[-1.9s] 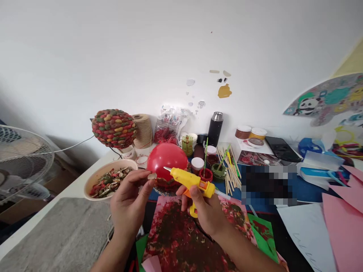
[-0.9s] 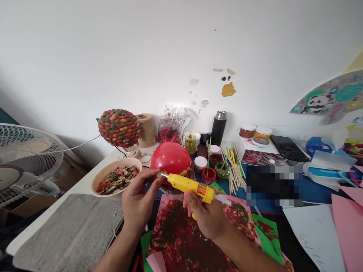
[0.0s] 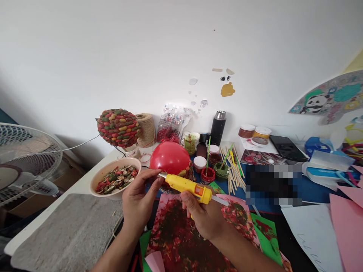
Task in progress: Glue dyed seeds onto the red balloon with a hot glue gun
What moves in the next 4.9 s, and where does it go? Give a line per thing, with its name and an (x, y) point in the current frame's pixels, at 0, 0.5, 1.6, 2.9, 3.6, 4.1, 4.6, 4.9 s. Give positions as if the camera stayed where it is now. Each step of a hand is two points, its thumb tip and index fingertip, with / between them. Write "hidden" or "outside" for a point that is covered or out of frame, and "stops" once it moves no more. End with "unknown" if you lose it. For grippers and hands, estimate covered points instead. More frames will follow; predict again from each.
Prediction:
yellow hot glue gun: (188, 187) (188, 186) (189, 184) (189, 183) (188, 185) (187, 186) (195, 179) (195, 179)
dyed seed: (161, 175) (161, 174) (159, 174) (157, 173) (156, 172) (148, 169) (94, 169) (131, 174)
left hand: (161, 177)/(160, 172) (161, 177)/(160, 172) (160, 176)/(157, 170) (158, 175)/(154, 171) (156, 175)/(152, 170) (149, 171)/(144, 167) (98, 170)/(93, 167) (133, 176)/(129, 171)
right hand: (181, 190)/(184, 208) (182, 189)/(185, 209) (183, 187)/(178, 201) (183, 185)/(176, 199) (181, 186)/(185, 209) (181, 186)/(181, 206) (190, 180)/(185, 196) (189, 182)/(183, 195)

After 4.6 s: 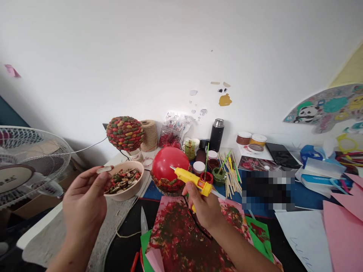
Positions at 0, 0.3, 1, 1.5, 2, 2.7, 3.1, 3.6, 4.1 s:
yellow hot glue gun: (193, 181) (193, 181) (185, 187) (183, 188) (183, 189) (183, 189) (182, 190) (181, 192) (182, 189)
dyed seed: (104, 169) (136, 175) (141, 174) hidden hidden hidden hidden hidden hidden
left hand: (108, 170)/(103, 167) (137, 177)/(134, 173) (143, 176)/(139, 173) (147, 178)/(152, 176) (150, 179)/(155, 177) (152, 180)/(159, 177) (151, 180)/(159, 175) (151, 178)/(159, 175) (150, 176)/(157, 174)
right hand: (188, 181)/(183, 197) (187, 182)/(182, 196) (178, 188)/(180, 202) (177, 192)/(179, 201) (176, 191)/(179, 203) (176, 191)/(179, 202) (174, 193)/(177, 204) (174, 195)/(178, 206) (175, 192)/(177, 202)

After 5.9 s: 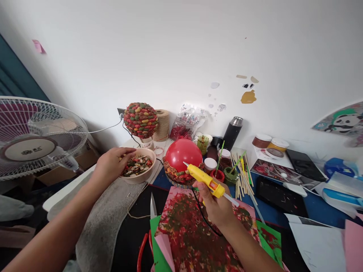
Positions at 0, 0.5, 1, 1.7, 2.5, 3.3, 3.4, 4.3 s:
yellow hot glue gun: (205, 179) (199, 183) (199, 183) (204, 179) (204, 180) (204, 178) (205, 178) (231, 165)
dyed seed: hidden hidden hidden hidden (180, 186) hidden hidden (148, 158)
left hand: (134, 153)/(136, 153) (136, 159)/(141, 162) (135, 161)/(138, 164) (136, 159)/(135, 162) (182, 188)/(182, 186) (195, 185)/(195, 183) (194, 184)/(195, 183) (152, 159)/(150, 155)
right hand: (198, 181)/(195, 190) (192, 186)/(192, 195) (192, 186)/(190, 195) (198, 181)/(197, 193) (198, 181)/(194, 191) (195, 178)/(193, 183) (196, 177)/(193, 182) (232, 166)/(210, 174)

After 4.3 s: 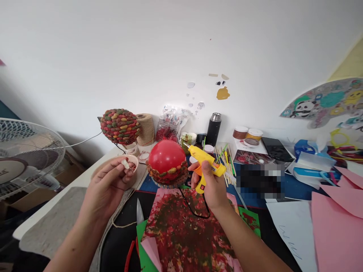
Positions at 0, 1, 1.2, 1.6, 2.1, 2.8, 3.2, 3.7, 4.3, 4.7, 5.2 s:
yellow hot glue gun: (205, 159) (187, 169) (186, 170) (197, 163) (194, 165) (197, 166) (191, 170) (189, 174) stops
dyed seed: (125, 164) hidden hidden hidden hidden (159, 159) (155, 157) (159, 158) (162, 161) (163, 162) (164, 163)
left hand: (128, 164)/(128, 160) (177, 180)/(177, 174) (177, 181)/(177, 176) (185, 197)/(185, 179) (192, 207)/(192, 178) (160, 160)/(159, 154) (155, 159)/(153, 154) (156, 160)/(156, 154) (160, 163)/(161, 158) (160, 165)/(163, 159) (162, 165)/(165, 160)
right hand: (204, 160)/(189, 171) (176, 174)/(174, 174) (175, 174)/(173, 174) (193, 163)/(181, 173) (194, 164)/(179, 174) (197, 165)/(181, 179) (189, 171)/(177, 184) (183, 176)/(178, 192) (181, 175)/(179, 193) stops

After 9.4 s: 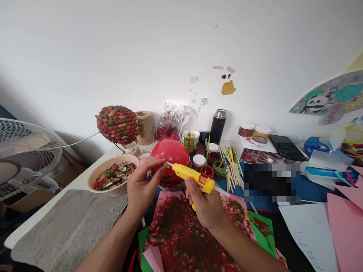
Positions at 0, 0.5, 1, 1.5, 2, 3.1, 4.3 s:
right hand: (187, 176)/(188, 198) (187, 176)/(184, 196) (186, 176)/(180, 193) (187, 176)/(186, 196) (187, 176)/(186, 197) (186, 175)/(190, 198) (185, 176)/(189, 199)

